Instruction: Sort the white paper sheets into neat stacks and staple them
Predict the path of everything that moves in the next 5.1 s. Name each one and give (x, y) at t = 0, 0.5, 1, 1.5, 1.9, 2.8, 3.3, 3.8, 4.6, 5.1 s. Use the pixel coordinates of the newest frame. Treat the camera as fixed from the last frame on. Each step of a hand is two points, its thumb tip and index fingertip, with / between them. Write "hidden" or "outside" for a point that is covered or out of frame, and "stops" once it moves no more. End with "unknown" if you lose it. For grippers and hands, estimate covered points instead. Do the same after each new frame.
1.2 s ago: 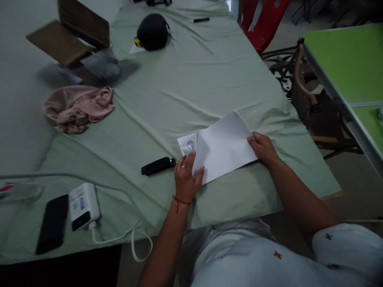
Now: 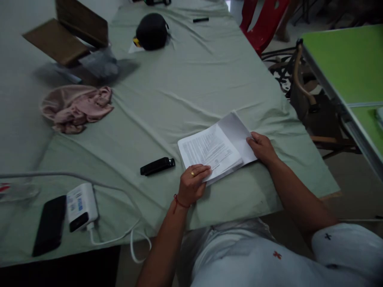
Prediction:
stack of white paper sheets: (218, 149) (217, 149) (217, 148) (218, 149) (216, 149) (220, 153) (219, 140) (214, 147) (220, 150) (221, 142)
left hand: (205, 180)/(213, 173) (194, 164)/(189, 161) (196, 165)/(190, 159) (198, 165)/(195, 159) (194, 164)/(176, 153) (219, 188)/(228, 185) (191, 157)/(179, 151) (184, 157)/(186, 154) (188, 158)/(191, 156) (196, 161)/(195, 168)
right hand: (247, 139)/(249, 144) (246, 139)/(251, 144) (246, 139)/(251, 144) (246, 138)/(250, 144) (246, 139)/(251, 144) (246, 139)/(248, 143) (252, 133)/(254, 134) (248, 134)/(250, 140) (252, 133)/(250, 134) (256, 130)/(252, 129)

